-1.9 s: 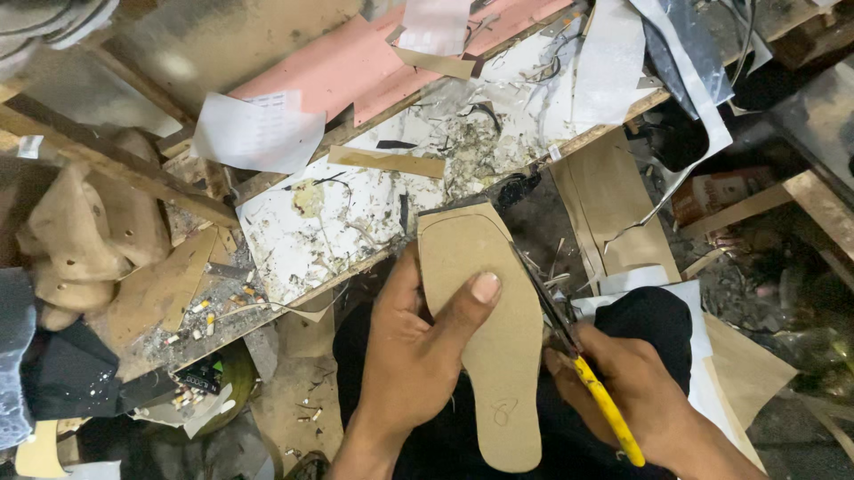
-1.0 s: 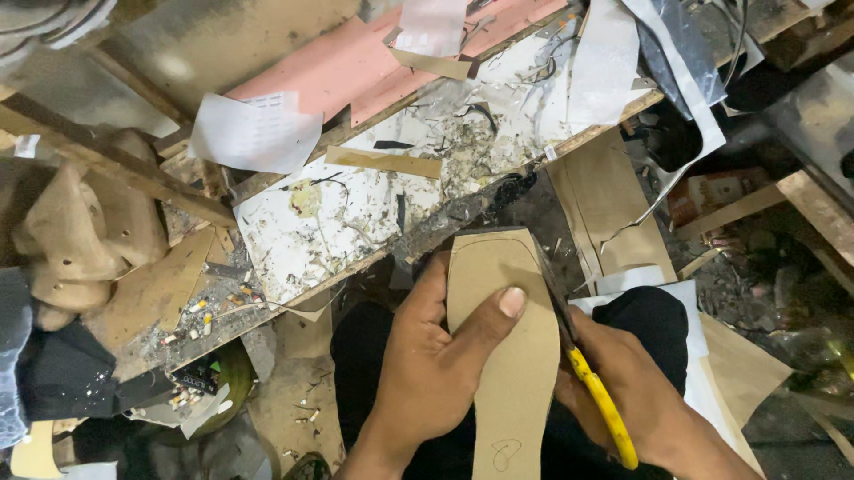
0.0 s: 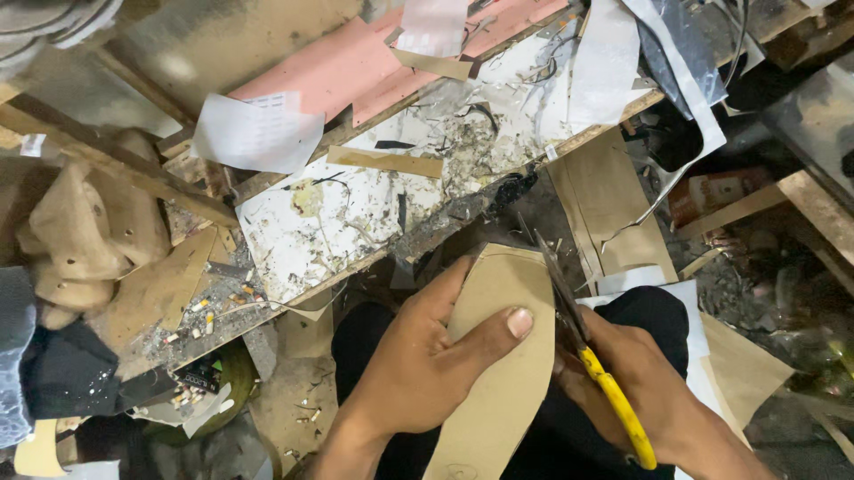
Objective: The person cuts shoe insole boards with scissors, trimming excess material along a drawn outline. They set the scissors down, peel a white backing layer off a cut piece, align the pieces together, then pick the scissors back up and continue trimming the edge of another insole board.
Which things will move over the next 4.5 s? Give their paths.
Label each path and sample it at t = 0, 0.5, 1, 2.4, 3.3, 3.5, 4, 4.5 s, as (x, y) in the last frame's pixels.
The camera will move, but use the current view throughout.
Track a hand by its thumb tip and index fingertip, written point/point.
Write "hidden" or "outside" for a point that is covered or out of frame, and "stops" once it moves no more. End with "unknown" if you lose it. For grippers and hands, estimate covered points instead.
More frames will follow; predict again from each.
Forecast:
yellow-handled scissors: (582, 347) (592, 342) (608, 343) (566, 312) (580, 331) (584, 335) (608, 318) (641, 320)
tan insole board: (494, 373) (480, 375) (454, 383) (337, 289) (332, 209) (348, 194) (439, 229) (492, 252)
left hand: (524, 317)/(528, 277) (520, 327)/(528, 282) (505, 338)/(517, 291) (471, 266)/(485, 250) (461, 262)/(470, 245) (463, 261)/(472, 249) (507, 314)/(516, 282) (529, 298)/(548, 266)
right hand: (562, 374)/(543, 328) (567, 371)/(565, 347) (597, 373)/(613, 356) (528, 329)/(519, 322) (552, 351)/(555, 345) (561, 361)/(563, 350) (576, 340)/(567, 338) (585, 354)/(592, 338)

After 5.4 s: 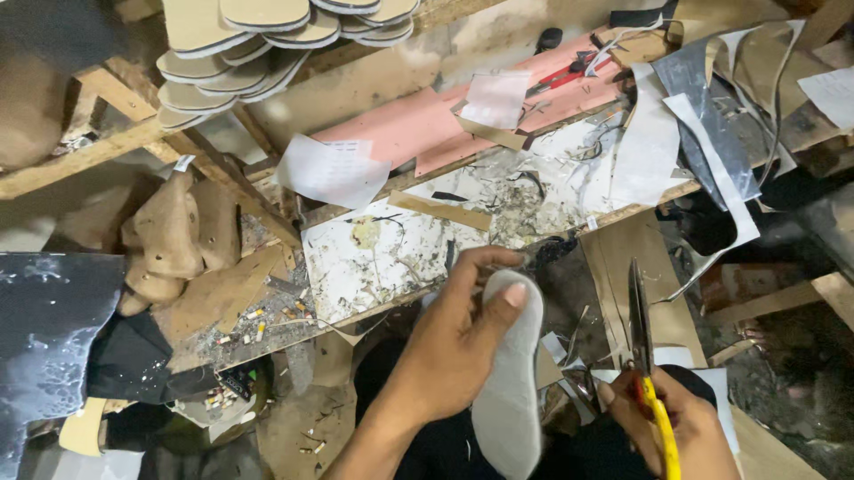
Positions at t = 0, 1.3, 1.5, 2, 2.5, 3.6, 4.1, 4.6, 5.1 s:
yellow-handled scissors: (645, 376) (615, 398) (626, 385) (653, 324) (569, 364) (588, 322) outside (670, 374) (640, 274)
tan insole board: (510, 373) (240, 13) (198, 16) stops
hourglass-shaped tan offcut: hidden hidden hidden hidden hidden hidden (726, 350) (576, 310) (572, 221)
left hand: (524, 288)/(517, 255) (248, 79)/(252, 31) (306, 145)/(313, 114) (453, 248)/(457, 229) (497, 227)/(494, 201) (499, 226)/(492, 208) (612, 357)/(615, 327) (589, 396)/(567, 314) (557, 370)/(562, 220)
right hand: (599, 392)/(619, 387) (584, 419)/(589, 410) (590, 399)/(596, 404) (616, 338)/(632, 342) (550, 363)/(567, 353) (558, 313)/(561, 326) (766, 430)/(776, 422) (620, 376)/(618, 375) (585, 290)/(597, 274)

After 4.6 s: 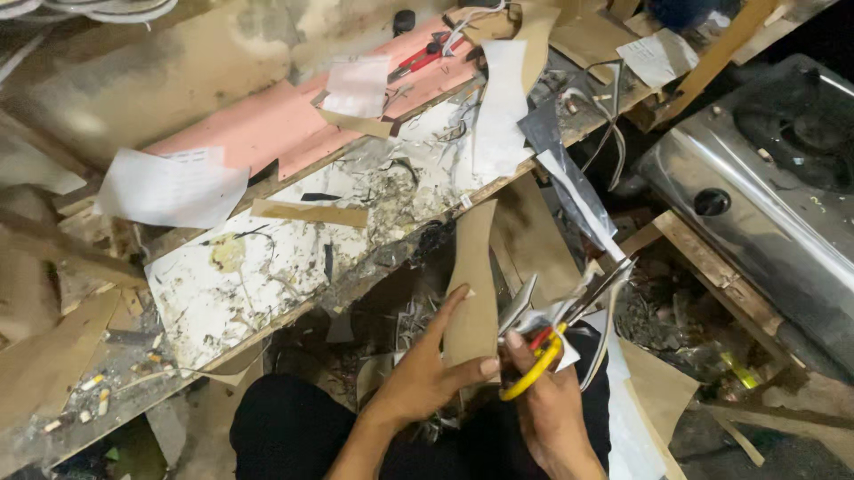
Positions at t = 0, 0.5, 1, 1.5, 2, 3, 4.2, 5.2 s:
yellow-handled scissors: (560, 327) (517, 241) (479, 219) (497, 147) (576, 157) (559, 329) (500, 416) (495, 422)
tan board with drawn insole outline: hidden (491, 217) (440, 271) (457, 215) (493, 226) (354, 330) (334, 260) (296, 261)
hourglass-shaped tan offcut: (472, 287) (442, 202) (373, 219) (267, 164) (270, 98) (287, 130) stops
left hand: (493, 368)/(466, 292) (451, 356)/(432, 203) (415, 254)/(362, 197) (303, 235)/(257, 186) (308, 124)/(220, 95) (309, 398)/(287, 345) (403, 319)/(365, 272) (408, 337)/(353, 288)
right hand: (520, 339)/(519, 339) (471, 267)/(482, 249) (439, 249)/(450, 231) (463, 177)/(482, 169) (521, 191)/(524, 185) (542, 356)/(560, 326) (495, 390)/(467, 411) (461, 434)/(450, 394)

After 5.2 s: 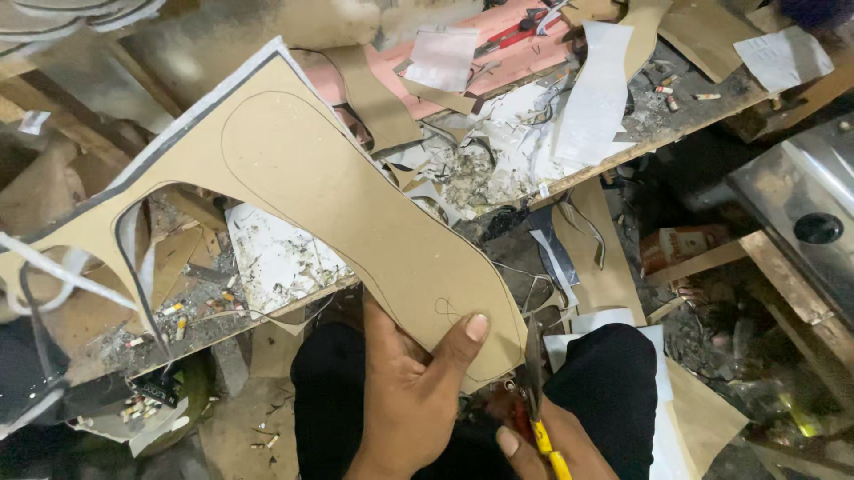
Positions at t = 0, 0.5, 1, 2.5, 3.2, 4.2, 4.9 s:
yellow-handled scissors: (536, 420) (535, 420) (538, 406) (538, 418) (538, 425) (534, 422) (547, 446)
tan board with drawn insole outline: (374, 227) (380, 232) (405, 255) (431, 299) (448, 312) (465, 354) (483, 385)
left hand: (476, 320)/(422, 262) (475, 323)/(424, 262) (490, 346)/(450, 290) (477, 342)/(456, 299) (477, 341)/(467, 308) (481, 351)/(482, 337) (480, 347)/(480, 335)
right hand: (501, 425)/(492, 384) (513, 430)/(502, 393) (504, 419)/(501, 356) (521, 433)/(512, 410) (514, 437)/(501, 383) (521, 439)/(501, 387) (513, 438)/(498, 379)

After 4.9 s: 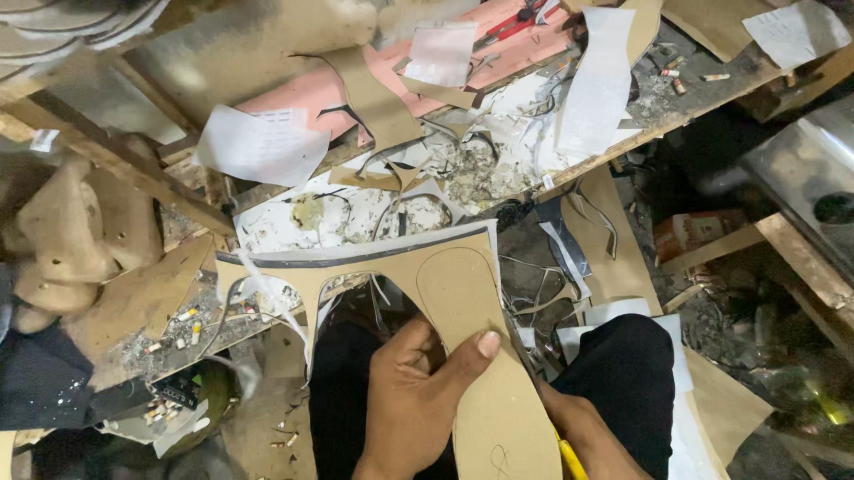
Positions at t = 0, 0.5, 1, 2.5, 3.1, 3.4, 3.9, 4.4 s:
yellow-handled scissors: (560, 440) (564, 470) (531, 372) (554, 349) (574, 359) (587, 360) (610, 356) (563, 326)
tan board with drawn insole outline: (491, 380) (484, 386) (504, 403) (481, 400) (443, 405) (429, 403) (439, 392) (342, 295)
left hand: (487, 342)/(487, 330) (471, 330)/(469, 319) (489, 341)/(488, 335) (500, 306)/(503, 303) (500, 314)/(498, 309) (506, 322)/(503, 320) (470, 302)/(492, 261) (513, 264)/(511, 248)
right hand: (525, 432)/(509, 374) (519, 432)/(498, 399) (522, 423)/(507, 368) (526, 369)/(513, 347) (545, 388)/(551, 371) (561, 395)/(556, 364) (579, 386)/(592, 385) (524, 343)/(513, 306)

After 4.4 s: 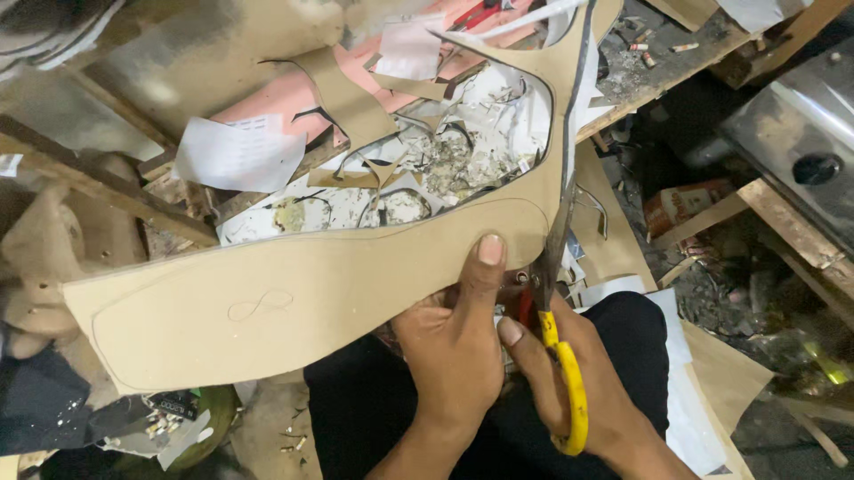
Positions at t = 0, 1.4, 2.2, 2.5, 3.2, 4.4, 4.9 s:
yellow-handled scissors: (544, 307) (561, 330) (577, 369) (567, 370) (557, 364) hidden (542, 304)
tan board with drawn insole outline: (320, 293) (297, 167) (387, 140) (423, 163) (446, 205) (482, 281) (503, 322)
left hand: (487, 249)/(486, 234) (485, 257)/(496, 255) (471, 289)/(474, 283) (480, 287)/(468, 222) (481, 290)/(470, 233) (491, 285)/(458, 245) (491, 298)/(470, 265)
right hand: (508, 327)/(495, 291) (519, 343)/(520, 350) (560, 391)/(553, 377) (548, 397)/(547, 371) (535, 393)/(518, 357) (549, 403)/(543, 388) (536, 371)/(521, 344)

